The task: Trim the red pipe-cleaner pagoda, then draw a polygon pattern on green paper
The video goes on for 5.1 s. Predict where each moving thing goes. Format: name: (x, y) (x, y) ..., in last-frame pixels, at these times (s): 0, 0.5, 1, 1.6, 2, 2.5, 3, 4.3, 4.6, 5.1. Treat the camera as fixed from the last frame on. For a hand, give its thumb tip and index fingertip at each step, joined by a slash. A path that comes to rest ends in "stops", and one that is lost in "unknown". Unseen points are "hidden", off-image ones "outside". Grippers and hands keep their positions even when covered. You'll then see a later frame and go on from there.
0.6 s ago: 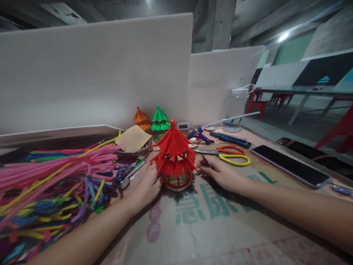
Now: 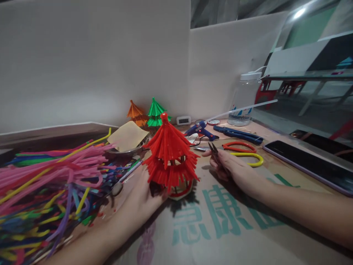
small metal thread snips: (215, 155) (228, 167) (210, 191) (241, 256) (234, 206) (239, 185) (207, 158) (188, 151) (194, 154) (225, 117)
left hand: (171, 185)/(170, 171) (171, 184)/(171, 177) (168, 186)/(169, 180) (170, 184)/(168, 180) (172, 187)/(169, 183) (167, 180)/(172, 169) (164, 172)/(163, 159) (165, 181)/(169, 170) (166, 181)/(170, 167) (168, 182)/(169, 168)
right hand: (214, 150)/(206, 158) (211, 174)/(201, 164) (195, 174)/(190, 176) (201, 222)/(207, 220) (207, 183)/(195, 185) (203, 175)/(213, 186) (194, 161)/(198, 165) (188, 142)/(172, 137) (196, 136)/(181, 143) (200, 121)/(216, 139)

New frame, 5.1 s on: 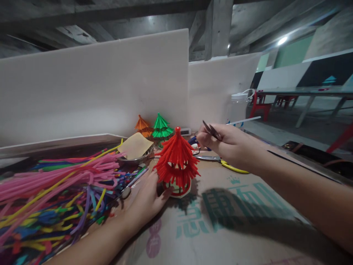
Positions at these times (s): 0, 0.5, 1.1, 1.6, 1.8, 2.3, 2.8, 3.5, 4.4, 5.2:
small metal thread snips: (212, 132) (200, 158) (215, 135) (216, 135) (211, 136) (197, 170) (231, 129) (211, 138) (185, 185) (204, 149)
left hand: (171, 185)/(172, 173) (171, 185)/(170, 177) (168, 184)/(170, 173) (166, 187)/(169, 168) (171, 186)/(171, 169) (174, 188)/(175, 176) (167, 184)/(172, 182) (165, 182)/(171, 174) (174, 190)/(176, 179) (166, 181)/(170, 173)
right hand: (196, 134)/(207, 146) (192, 160)/(197, 165) (198, 138)/(215, 148) (200, 139)/(205, 146) (197, 140)/(197, 142) (197, 155)/(187, 160) (208, 128)/(213, 138) (201, 140)/(193, 138) (194, 169)/(188, 172) (197, 151)/(199, 156)

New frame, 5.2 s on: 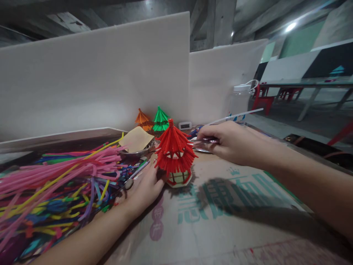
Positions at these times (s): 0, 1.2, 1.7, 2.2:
red pipe-cleaner pagoda: (175, 155) hidden outside outside
small metal thread snips: (205, 141) hidden hidden (172, 151)

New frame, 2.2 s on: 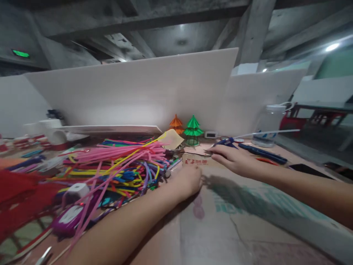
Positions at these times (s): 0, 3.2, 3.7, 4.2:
printed cardboard work mat: (243, 217) (262, 247) (269, 256) (272, 257)
stack of orange and yellow paper sheets: hidden (226, 239) (221, 232) (221, 232)
right hand: (209, 156)/(202, 155) (235, 220)/(253, 218) (232, 220)/(250, 225) (230, 221)/(250, 226)

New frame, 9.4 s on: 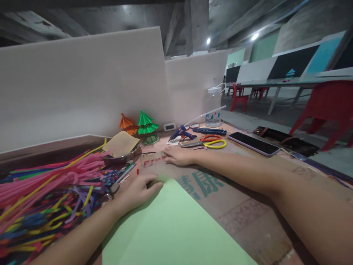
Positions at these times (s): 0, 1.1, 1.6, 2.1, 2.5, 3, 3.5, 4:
light green paper sheet: (171, 232) hidden (209, 199) (222, 192) (222, 192) (219, 203) (213, 209) (213, 209)
light purple pen: hidden hidden hidden hidden hidden (130, 154) (160, 172) (164, 154)

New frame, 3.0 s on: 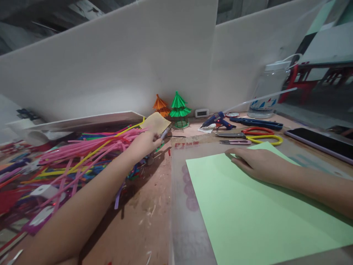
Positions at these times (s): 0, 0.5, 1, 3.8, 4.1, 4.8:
light purple pen: (164, 135) (204, 157) (208, 138) hidden (261, 222) (227, 155)
pile of colorful pipe cleaners: (88, 160) (88, 160) (88, 160) (72, 161) (71, 160) (80, 151)
left hand: (167, 141)/(164, 139) (206, 152)/(205, 153) (201, 166)/(206, 163) (142, 148)/(142, 142) (141, 153)/(140, 147) (166, 134)/(165, 130)
right hand: (233, 159)/(227, 156) (192, 131)/(189, 144) (207, 103)/(217, 116) unknown

